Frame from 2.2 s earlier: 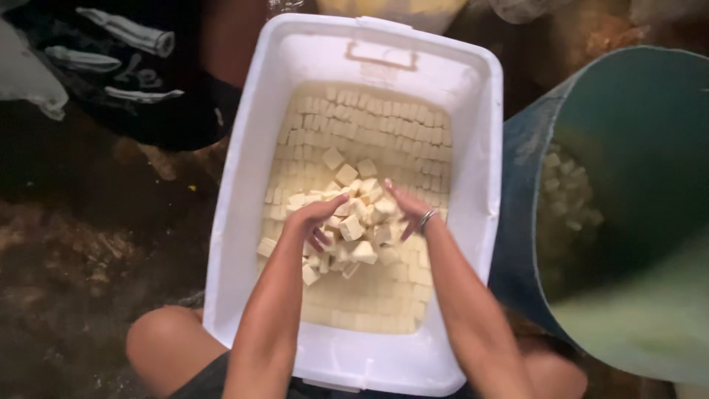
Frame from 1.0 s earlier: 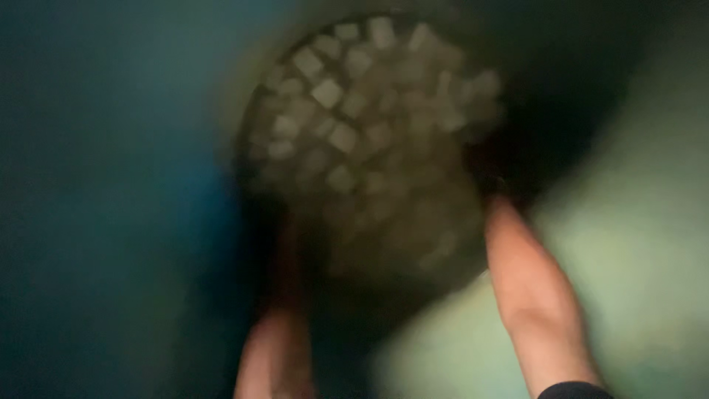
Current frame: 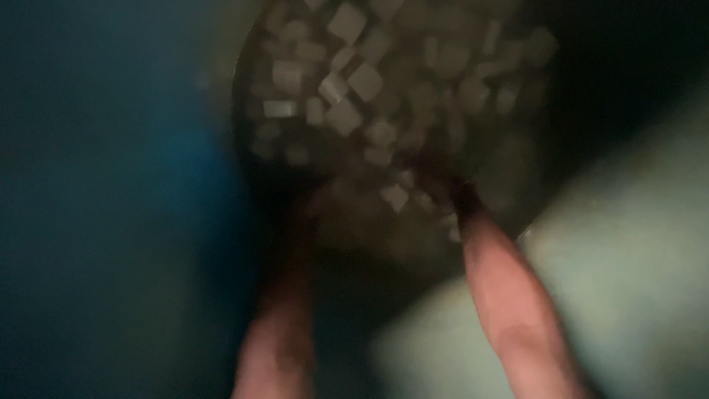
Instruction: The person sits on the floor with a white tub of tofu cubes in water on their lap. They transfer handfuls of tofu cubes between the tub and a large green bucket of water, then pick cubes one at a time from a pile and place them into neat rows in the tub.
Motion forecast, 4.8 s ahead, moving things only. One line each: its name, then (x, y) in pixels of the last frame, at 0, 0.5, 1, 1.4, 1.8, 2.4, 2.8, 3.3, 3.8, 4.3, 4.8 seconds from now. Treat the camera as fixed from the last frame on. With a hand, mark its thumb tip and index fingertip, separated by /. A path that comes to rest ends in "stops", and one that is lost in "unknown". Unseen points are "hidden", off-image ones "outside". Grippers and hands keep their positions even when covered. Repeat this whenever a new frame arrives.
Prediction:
handful of tofu cubes: (388, 202) (382, 227) (372, 235) (369, 233) (370, 207) hidden (171, 309) (189, 342) hidden hidden hidden
left hand: (341, 178)/(332, 186) (341, 191)/(333, 201) (346, 194)/(338, 206) (345, 197)/(336, 210) (368, 157)/(355, 176) unknown
right hand: (440, 132)/(427, 132) (417, 154)/(401, 154) (417, 161)/(399, 161) (408, 163)/(387, 164) (376, 149)/(354, 161) unknown

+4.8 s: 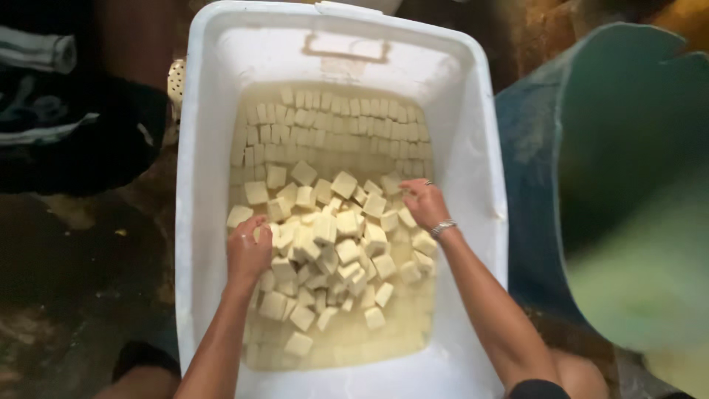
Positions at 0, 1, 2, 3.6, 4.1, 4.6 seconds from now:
small stack of tofu cubes: hidden (355, 187) (352, 239) hidden hidden hidden
pale tofu cube: (266, 234) (279, 200) (331, 240) hidden hidden hidden
left hand: (266, 225)/(263, 216) (287, 210)/(274, 201) (326, 233)/(340, 221) (314, 151)/(289, 127) (275, 131)/(253, 100) (290, 131)/(274, 102)
right hand: (403, 191)/(399, 180) (357, 203)/(357, 180) (341, 264)/(360, 232) unknown

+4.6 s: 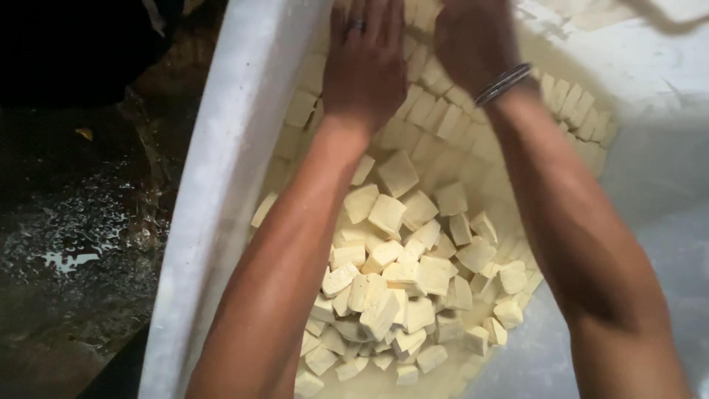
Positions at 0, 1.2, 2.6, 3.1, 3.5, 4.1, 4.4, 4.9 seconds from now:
pale tofu cube: hidden hidden (473, 285) (629, 124) (578, 110) hidden hidden hidden
small stack of tofu cubes: hidden hidden hidden hidden hidden hidden (464, 235) (471, 200)
left hand: (391, 59)/outside (418, 35)/(397, 34) (554, 107)/(539, 104) (562, 152)/(557, 138) (566, 155)/(561, 147) (561, 127)/(551, 119) (395, 263)/(391, 244) (402, 259)/(399, 235)
right hand: (436, 33)/(420, 20) (407, 59)/(409, 59) (474, 293)/(479, 277) (613, 137)/(646, 146) (568, 118)/(565, 117) (454, 254)/(477, 254) (457, 235)/(477, 236) (467, 198)/(480, 188)

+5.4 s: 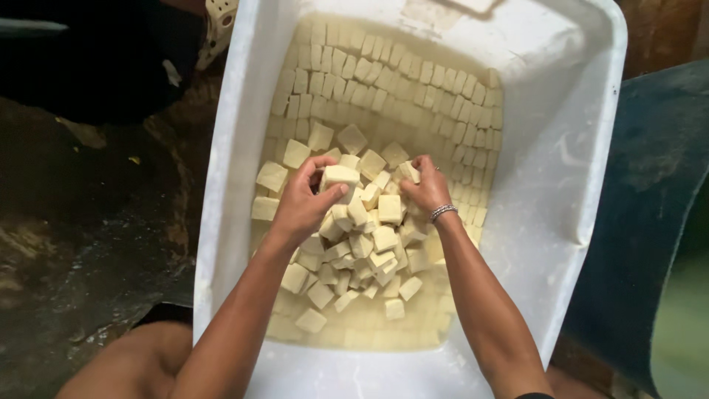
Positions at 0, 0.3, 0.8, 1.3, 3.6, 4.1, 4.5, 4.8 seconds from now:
small stack of tofu cubes: (408, 173) (419, 167) (406, 197) (496, 122) hidden (471, 69) stops
pale tofu cube: (340, 181) (347, 192) (371, 204) (470, 132) hidden hidden hidden hidden
row of stacked tofu cubes: hidden hidden hidden hidden (462, 253) (468, 242) (456, 256) (439, 229)
left hand: (343, 189)/(336, 167) (356, 197)/(348, 183) (342, 197)/(366, 185) (460, 127)/(451, 109) unknown
right hand: (404, 177)/(417, 160) (408, 178)/(422, 158) (389, 216)/(418, 195) (480, 137)/(517, 119) (481, 219)/(478, 203) (453, 246)/(468, 242) (442, 249)/(463, 246) (431, 226)/(448, 224)

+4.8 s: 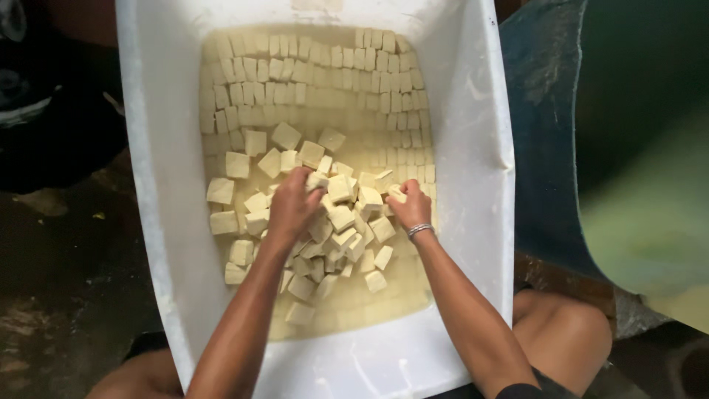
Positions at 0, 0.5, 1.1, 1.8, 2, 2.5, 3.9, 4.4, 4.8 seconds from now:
row of stacked tofu cubes: (397, 195) (381, 178) (377, 178) (335, 179) (371, 156) (396, 114) (405, 73) (339, 44) (312, 48)
pale tofu cube: (316, 182) (273, 207) (260, 202) hidden hidden hidden hidden hidden hidden
pale tofu cube: hidden hidden hidden (302, 195) (307, 190) (331, 137) hidden hidden hidden
left hand: (319, 192)/(308, 177) (280, 208)/(267, 194) (270, 205)/(264, 194) (316, 199)/(298, 200) (333, 205)/(317, 195) (330, 131)/(336, 121) (326, 68)/(320, 59) (339, 84)/(327, 67) (341, 98)/(333, 75)
right hand: (391, 195)/(407, 189) (373, 179)/(386, 165) (368, 193)/(383, 166) (349, 198)/(336, 170) (363, 177)/(376, 139) (382, 133)/(414, 99) (385, 92)/(433, 61) (355, 64)/(340, 48) (334, 65)/(317, 50)

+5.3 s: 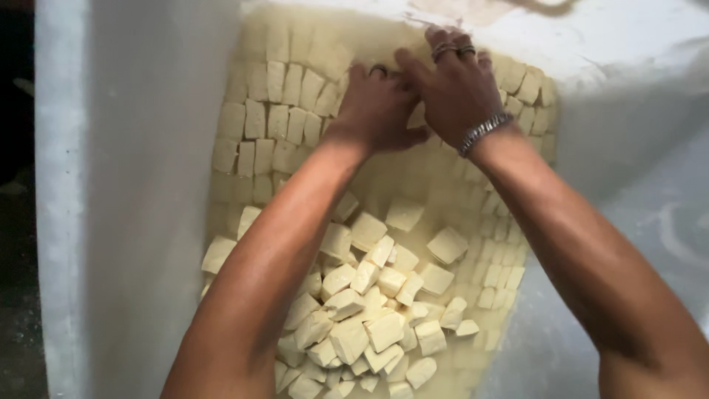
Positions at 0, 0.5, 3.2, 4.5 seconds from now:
row of stacked tofu cubes: (399, 42) (431, 55) hidden hidden
pale tofu cube: (448, 246) (448, 246) (404, 217) (336, 173)
pale tofu cube: hidden (333, 240) (333, 240) (300, 220)
left hand: (424, 137)/(414, 98) (417, 124)/(430, 79) unknown
right hand: (428, 92)/(402, 55) (480, 52)/(454, 33) (406, 241)/(415, 219) (340, 190)/(341, 156)

